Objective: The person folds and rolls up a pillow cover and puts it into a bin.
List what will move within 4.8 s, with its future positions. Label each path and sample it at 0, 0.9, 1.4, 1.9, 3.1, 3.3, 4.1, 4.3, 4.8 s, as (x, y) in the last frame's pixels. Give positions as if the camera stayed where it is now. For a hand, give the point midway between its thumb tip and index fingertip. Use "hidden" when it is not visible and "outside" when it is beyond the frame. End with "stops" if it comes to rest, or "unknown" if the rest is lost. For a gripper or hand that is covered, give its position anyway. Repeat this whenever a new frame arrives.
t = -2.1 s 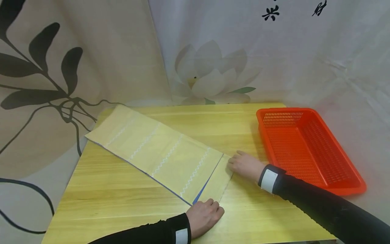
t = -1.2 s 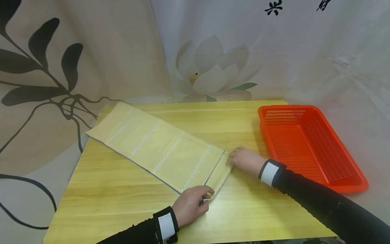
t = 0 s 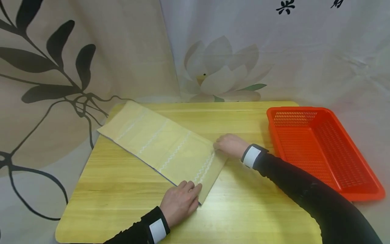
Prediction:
yellow pillow cover: (165, 147) (162, 146) (162, 145) (162, 146) (161, 146) (161, 145) (157, 143) stops
left hand: (198, 192) (201, 194) (200, 197) (199, 200) (195, 195) (193, 194) (191, 188) (190, 186) (182, 179)
right hand: (216, 151) (217, 152) (217, 154) (217, 156) (217, 159) (217, 159) (213, 153) (212, 152) (208, 149)

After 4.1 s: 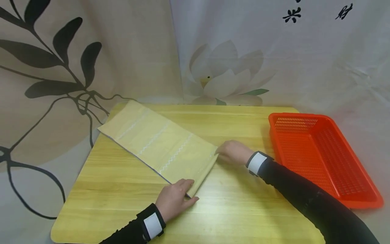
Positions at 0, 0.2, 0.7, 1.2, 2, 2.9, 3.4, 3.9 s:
left hand: (193, 190) (192, 188) (184, 181) (180, 180) (175, 180) (180, 191) (182, 188) (160, 157)
right hand: (214, 156) (213, 155) (211, 152) (207, 146) (203, 152) (203, 155) stops

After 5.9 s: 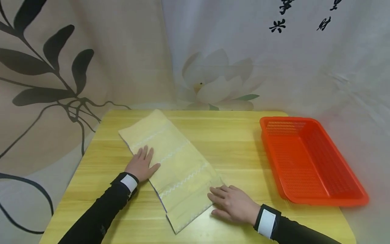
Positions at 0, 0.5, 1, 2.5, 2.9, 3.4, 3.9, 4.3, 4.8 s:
yellow pillow cover: (172, 168) (174, 170) (187, 172) (193, 170) (193, 169) (192, 169) (193, 170) (193, 168) (194, 166)
left hand: (153, 157) (158, 156) (170, 155) (182, 155) (178, 198) (170, 223) (166, 224) (167, 218) (167, 218)
right hand: (207, 203) (208, 195) (212, 209) (208, 210) (210, 213) (211, 226) (213, 226) (213, 219) (215, 207)

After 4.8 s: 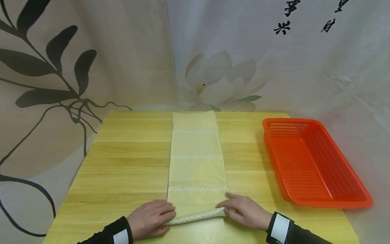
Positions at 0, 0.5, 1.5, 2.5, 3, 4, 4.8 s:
yellow pillow cover: (197, 167) (197, 163) (197, 160) (197, 160) (197, 158) (196, 158) (196, 155)
left hand: (170, 220) (170, 208) (173, 206) (173, 204) (173, 201) (169, 200) (169, 188)
right hand: (218, 208) (226, 205) (226, 195) (224, 198) (223, 194) (220, 199) (222, 193)

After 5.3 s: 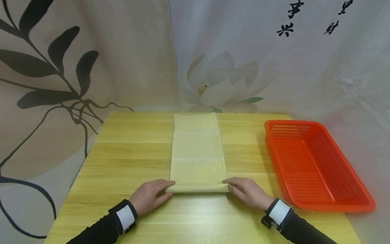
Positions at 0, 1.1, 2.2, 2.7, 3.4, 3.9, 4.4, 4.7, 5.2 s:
left hand: (171, 189) (172, 181) (171, 186) (171, 184) (172, 184) (173, 182) (172, 178) (172, 177) (174, 173)
right hand: (223, 185) (224, 195) (218, 185) (218, 185) (218, 185) (218, 183) (220, 179) (220, 175) (219, 170)

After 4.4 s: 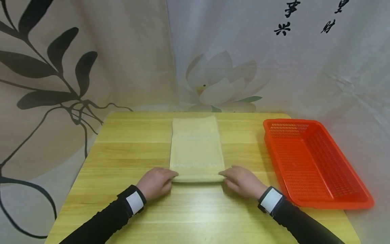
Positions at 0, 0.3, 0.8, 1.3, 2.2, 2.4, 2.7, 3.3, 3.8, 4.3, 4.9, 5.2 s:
left hand: (171, 178) (172, 177) (173, 172) (173, 168) (171, 174) stops
right hand: (220, 177) (219, 174) (219, 169) (220, 179) (218, 174) (217, 172) stops

